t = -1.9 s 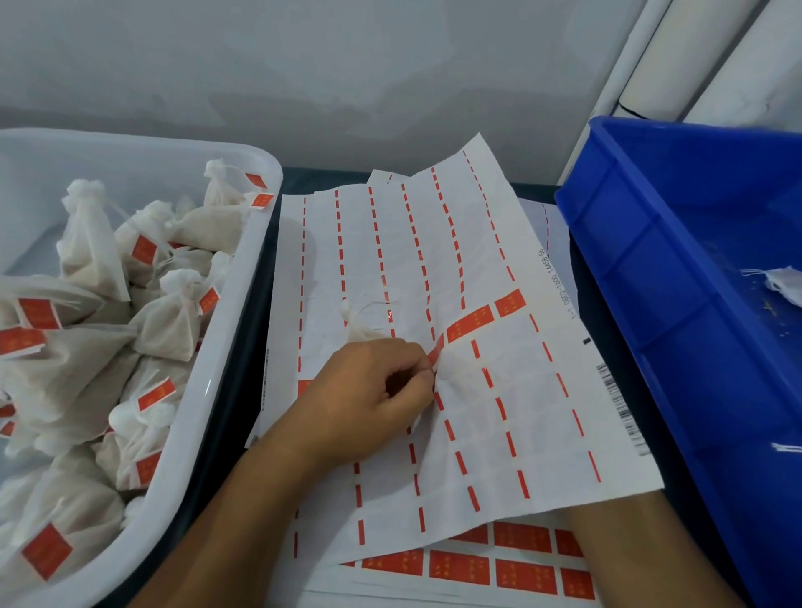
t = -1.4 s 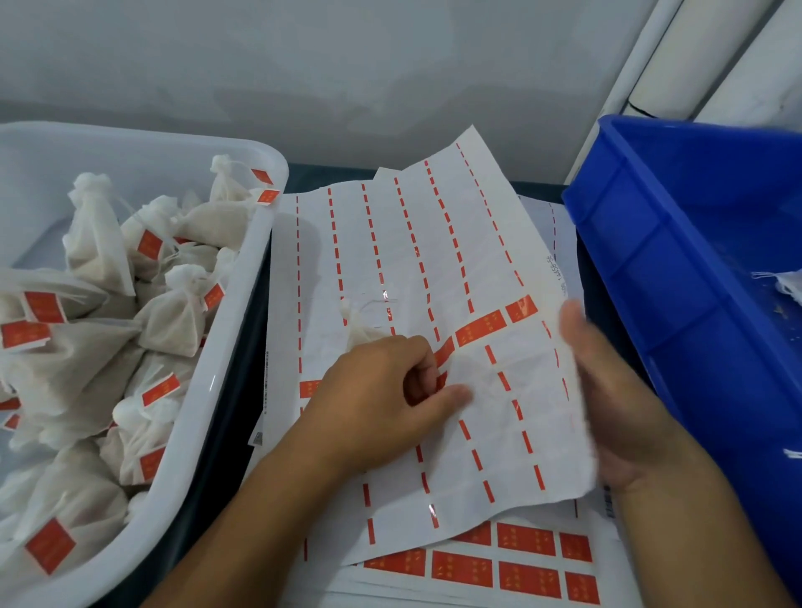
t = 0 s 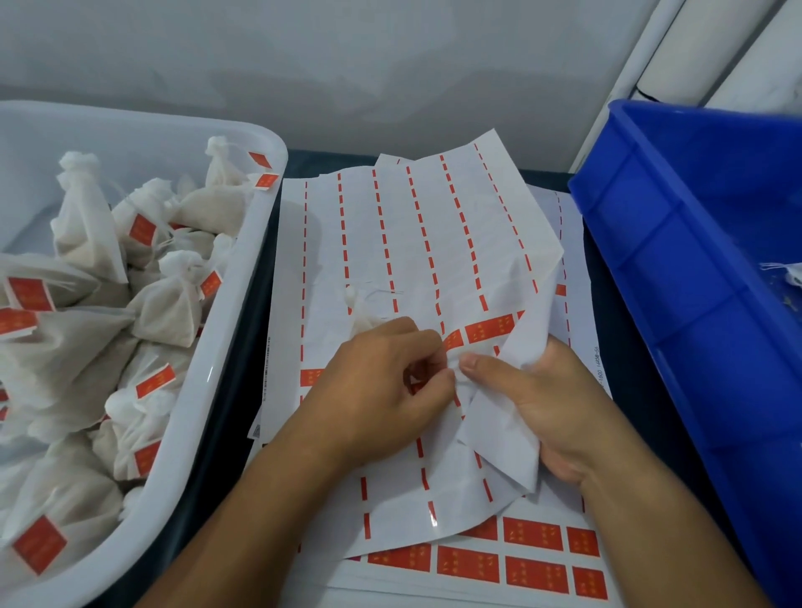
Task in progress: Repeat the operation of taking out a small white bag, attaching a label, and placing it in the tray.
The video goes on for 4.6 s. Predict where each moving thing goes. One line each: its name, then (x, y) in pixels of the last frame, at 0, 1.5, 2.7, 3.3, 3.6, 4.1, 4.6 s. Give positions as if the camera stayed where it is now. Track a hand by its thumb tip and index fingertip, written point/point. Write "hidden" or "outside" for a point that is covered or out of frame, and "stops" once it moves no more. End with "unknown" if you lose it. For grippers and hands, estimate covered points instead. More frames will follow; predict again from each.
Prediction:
small white drawstring bag: (367, 323) (367, 323) (367, 323) (367, 323) (411, 359) (421, 370) (442, 381)
red sticker label: (449, 342) hidden (450, 299) (450, 296) (460, 289) (452, 293) (442, 309)
left hand: (460, 367)/(448, 382) (427, 306)/(416, 323) (371, 290)/(330, 250) (394, 306)/(411, 293) (404, 294)/(400, 282) (411, 296)/(413, 294) (435, 320)/(453, 276)
right hand: (467, 355)/(468, 326) (536, 341)/(562, 281) (475, 292)/(467, 307) (453, 304)/(469, 290) (465, 296)/(475, 285) (465, 294)/(463, 288) (462, 303)/(459, 289)

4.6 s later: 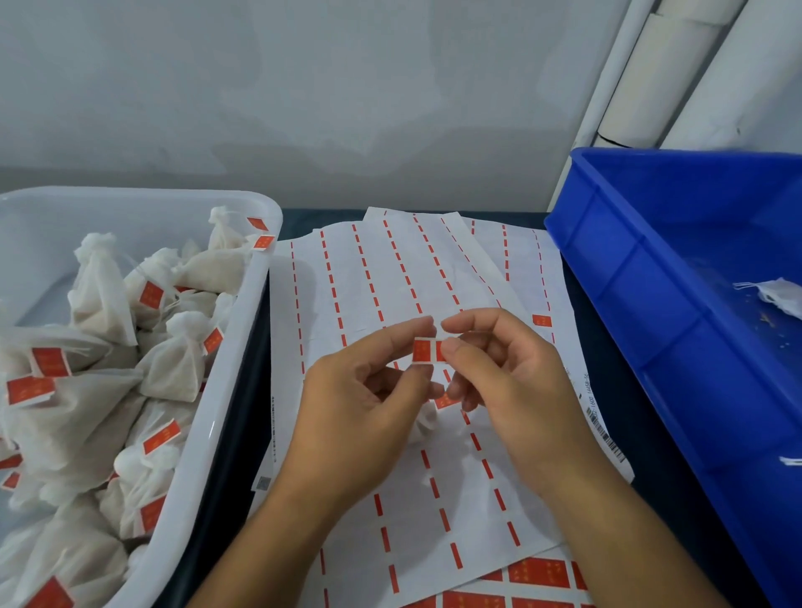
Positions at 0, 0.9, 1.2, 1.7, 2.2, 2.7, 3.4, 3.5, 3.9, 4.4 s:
small white drawstring bag: (424, 420) (423, 426) (427, 422) (432, 417) (408, 388) (396, 390) (424, 394) (418, 388) (306, 269) (167, 300)
red sticker label: (430, 351) (416, 355) (417, 357) (435, 340) (441, 325) hidden hidden hidden hidden hidden
left hand: (424, 361)/(436, 319) (425, 352)/(427, 303) (430, 353)/(419, 289) (444, 366)/(430, 300) (440, 355)/(449, 333) (435, 343)/(436, 343) (457, 382)/(443, 330) (451, 377)/(430, 323) (381, 312)/(351, 294) (367, 319)/(363, 308)
right hand: (448, 344)/(444, 331) (435, 349)/(444, 336) (432, 346)/(431, 330) (455, 328)/(451, 325) (472, 321)/(483, 301) (445, 334)/(467, 308) (467, 317)/(460, 320) (462, 305)/(454, 307) (287, 136)/(286, 159) (221, 181)/(222, 166)

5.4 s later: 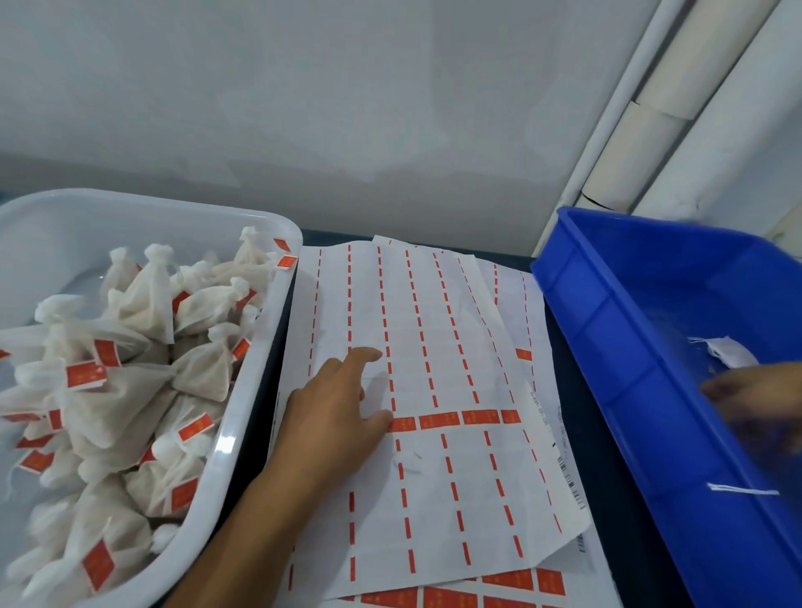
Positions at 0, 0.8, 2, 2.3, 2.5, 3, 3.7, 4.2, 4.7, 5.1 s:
small white drawstring bag: hidden (684, 363) (681, 356) (686, 373) (688, 370) (685, 360) (674, 299) (472, 277) (415, 387) (389, 365)
left hand: (405, 412)/(378, 348) (404, 409)/(380, 352) (401, 406)/(378, 360) (413, 414)/(389, 364) (410, 415)/(389, 366) (403, 417)/(386, 372) (394, 388)/(387, 356) (392, 333)/(403, 325) (404, 353)/(408, 349) (370, 341)/(372, 335)
right hand: (719, 442)/(705, 433) (681, 368)/(664, 366) (696, 349)/(687, 346) (673, 371)/(667, 364) (693, 369)/(688, 359) (696, 343)/(704, 328) (708, 257)/(714, 229) (468, 238)/(467, 191) (440, 320)/(423, 316) (418, 381)/(414, 379)

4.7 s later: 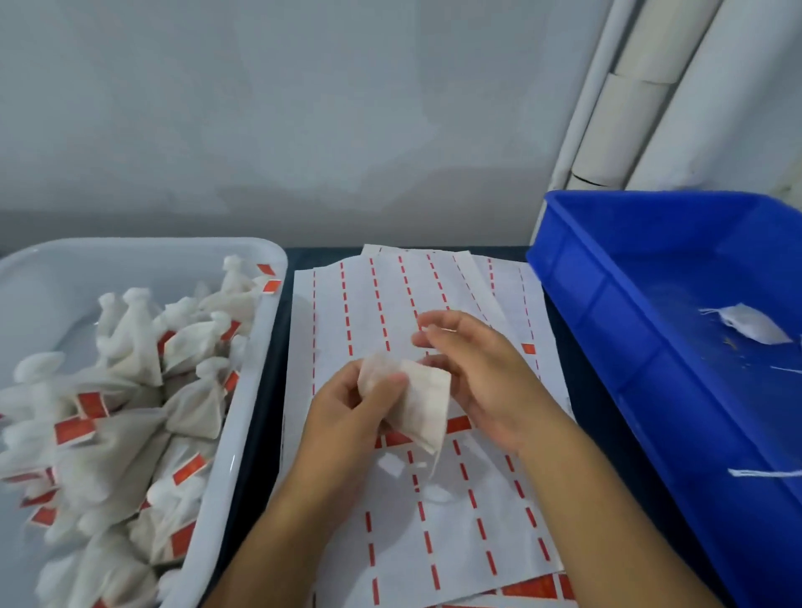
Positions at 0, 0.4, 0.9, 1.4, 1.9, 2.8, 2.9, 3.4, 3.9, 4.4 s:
small white drawstring bag: (411, 399) (383, 379) (415, 377) (407, 399) (415, 410) (409, 382) (401, 382) (374, 379) (416, 426) (417, 417)
left hand: (395, 366)/(400, 361) (361, 356)/(363, 350) (410, 375)/(380, 344) (442, 410)/(400, 338) (448, 419)/(435, 386) (396, 372)/(439, 400) (398, 382)/(435, 402) (367, 374)/(373, 403) (450, 421)/(444, 439) (419, 406)/(440, 442)
right hand: (428, 327)/(411, 325) (413, 393)/(410, 391) (443, 364)/(432, 389) (439, 370)/(432, 401) (492, 333)/(490, 354) (424, 379)/(404, 394) (411, 393)/(394, 409) (420, 388)/(418, 381) (418, 397)/(416, 384) (419, 396)/(404, 374)

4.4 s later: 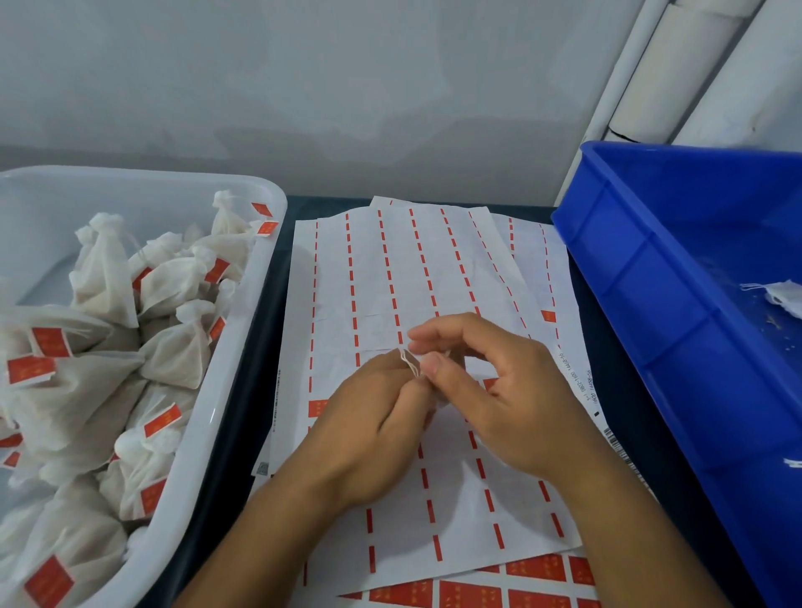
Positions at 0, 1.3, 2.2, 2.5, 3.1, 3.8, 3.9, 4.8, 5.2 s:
small white drawstring bag: (424, 380) (433, 366) (437, 366) (439, 370) (447, 384) (449, 375) (448, 373) (431, 369) (421, 376)
left hand: (427, 367)/(448, 409) (422, 345)/(449, 356) (433, 338)/(432, 343) (432, 341)/(431, 348) (433, 353)/(437, 361) (424, 345)/(428, 349) (422, 344)/(430, 347) (395, 333)/(412, 350) (369, 312)/(391, 332)
right hand: (428, 356)/(411, 331) (431, 354)/(424, 342) (435, 330)/(430, 336) (436, 330)/(424, 342) (452, 349)/(423, 360) (445, 338)/(419, 351) (443, 339)/(420, 350) (427, 333)/(424, 340) (398, 374)/(419, 361)

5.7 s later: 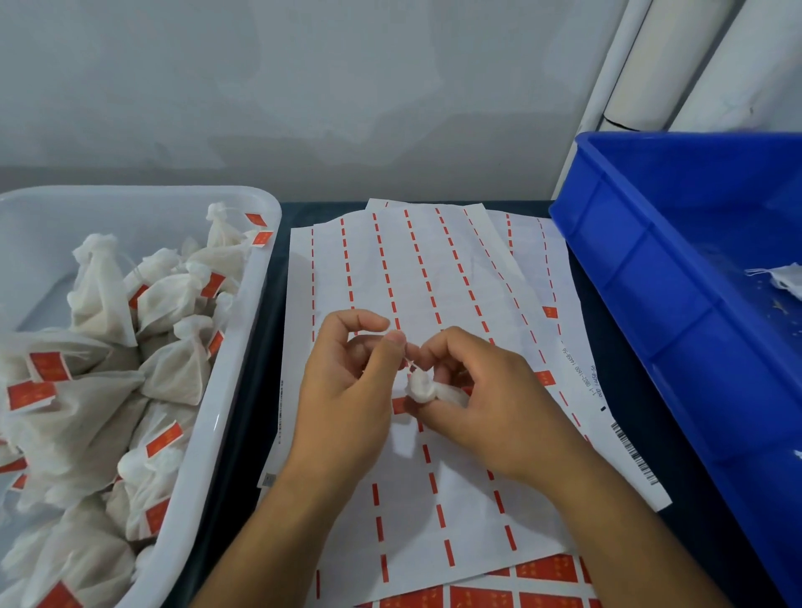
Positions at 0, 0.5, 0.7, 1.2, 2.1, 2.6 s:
small white drawstring bag: (435, 392) (425, 407) (420, 422) (420, 409) (351, 381) (351, 381)
left hand: (391, 331)/(393, 329) (373, 323)/(363, 316) (367, 318)/(351, 312) (355, 310)/(334, 312) (530, 377)/(503, 344) (552, 378)/(511, 386)
right hand: (399, 395)/(418, 371) (381, 419)/(406, 394) (401, 374)/(406, 393) (401, 366)/(404, 385) (548, 342)/(533, 347) (533, 355)/(522, 346)

